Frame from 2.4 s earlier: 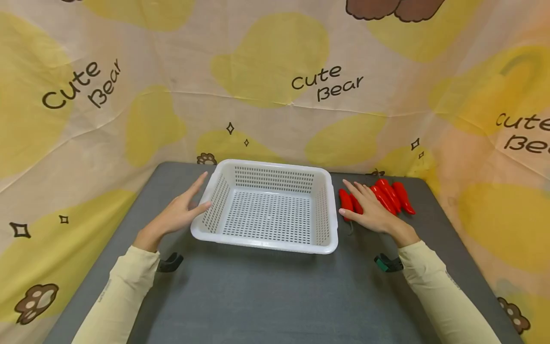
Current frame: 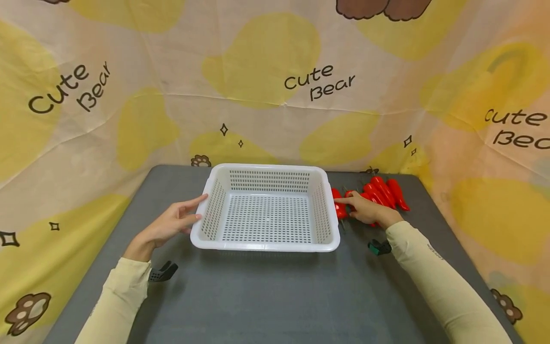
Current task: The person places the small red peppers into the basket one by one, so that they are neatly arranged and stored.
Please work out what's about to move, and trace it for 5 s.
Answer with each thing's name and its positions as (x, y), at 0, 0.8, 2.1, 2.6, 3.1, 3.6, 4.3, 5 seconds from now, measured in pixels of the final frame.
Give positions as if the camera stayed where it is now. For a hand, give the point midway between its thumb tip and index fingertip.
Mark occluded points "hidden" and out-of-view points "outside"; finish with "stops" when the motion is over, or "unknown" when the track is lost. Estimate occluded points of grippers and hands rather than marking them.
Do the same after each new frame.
small red pepper: (339, 204) (341, 207) (355, 191) (351, 175) (328, 170) (308, 168) (278, 163) (253, 167)
right hand: (339, 208) (335, 212) (355, 189) (347, 178) (324, 173) (306, 167) (276, 157) (251, 160)

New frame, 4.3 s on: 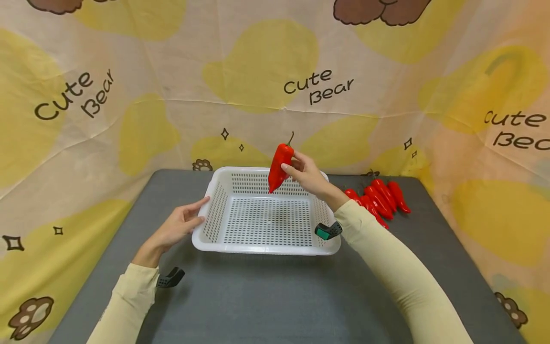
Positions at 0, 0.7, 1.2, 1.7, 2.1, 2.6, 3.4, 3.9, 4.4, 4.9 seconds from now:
small red pepper: (279, 166) (254, 170) (245, 177) (243, 187) (238, 196) (235, 207) (232, 215) (228, 215) (232, 215) (232, 216)
right hand: (277, 160) (253, 163) (246, 167) (243, 176) (237, 187) (233, 199) (230, 205) stops

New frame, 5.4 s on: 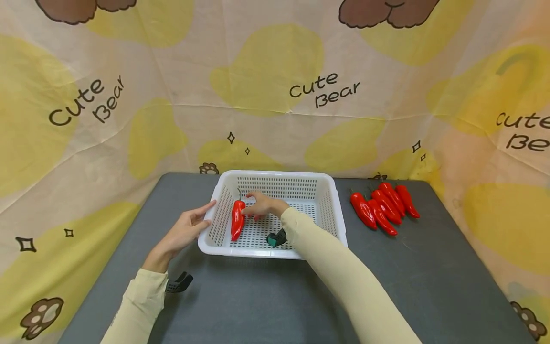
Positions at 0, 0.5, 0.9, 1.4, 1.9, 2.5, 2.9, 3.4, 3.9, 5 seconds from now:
small red pepper: (363, 210) (363, 210) (363, 210) (363, 210) (363, 210) (363, 210) (363, 210) (363, 210) (363, 210) (352, 212)
right hand: (240, 205) (246, 195) (257, 190) (279, 182) (302, 176) (323, 176) (339, 182) (353, 189) (359, 192) (348, 200)

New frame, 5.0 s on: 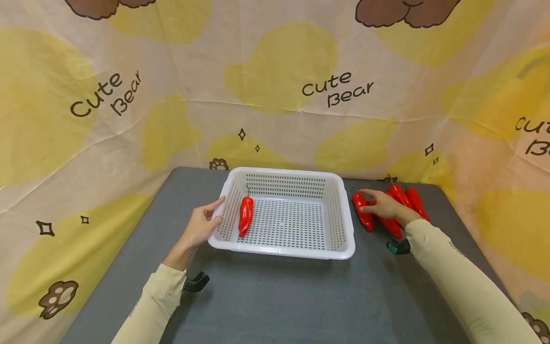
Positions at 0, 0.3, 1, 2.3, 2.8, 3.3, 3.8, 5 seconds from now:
small red pepper: (363, 211) (361, 211) (364, 210) (367, 189) (363, 181) (355, 178) (339, 172) (302, 177)
right hand: (357, 201) (351, 204) (354, 206) (361, 181) (358, 173) (349, 170) (335, 166) (295, 170)

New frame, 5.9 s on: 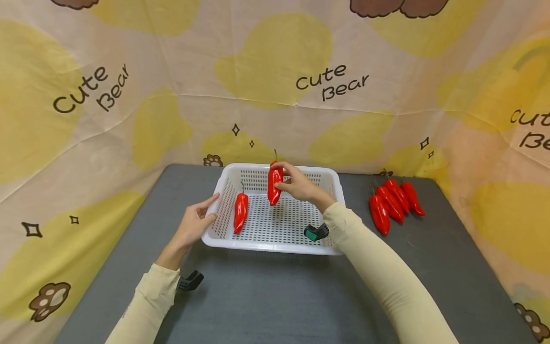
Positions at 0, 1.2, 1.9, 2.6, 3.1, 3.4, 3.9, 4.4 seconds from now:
small red pepper: (275, 183) (255, 200) (256, 213) (253, 214) stops
right hand: (270, 177) (249, 193) (248, 205) (247, 207) (246, 209) (247, 209) (248, 206) (254, 194)

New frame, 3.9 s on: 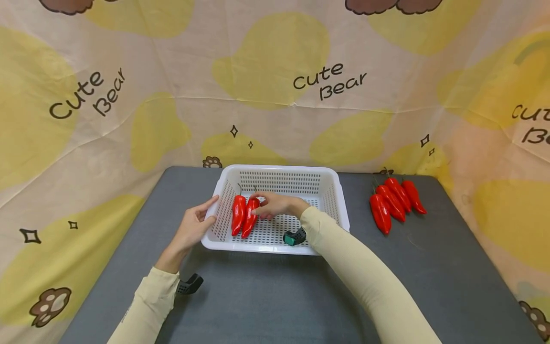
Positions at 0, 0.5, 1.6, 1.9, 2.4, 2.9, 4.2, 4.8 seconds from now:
right hand: (247, 207) (253, 196) (288, 186) (302, 184) (317, 181) (332, 181) (373, 202) (372, 211)

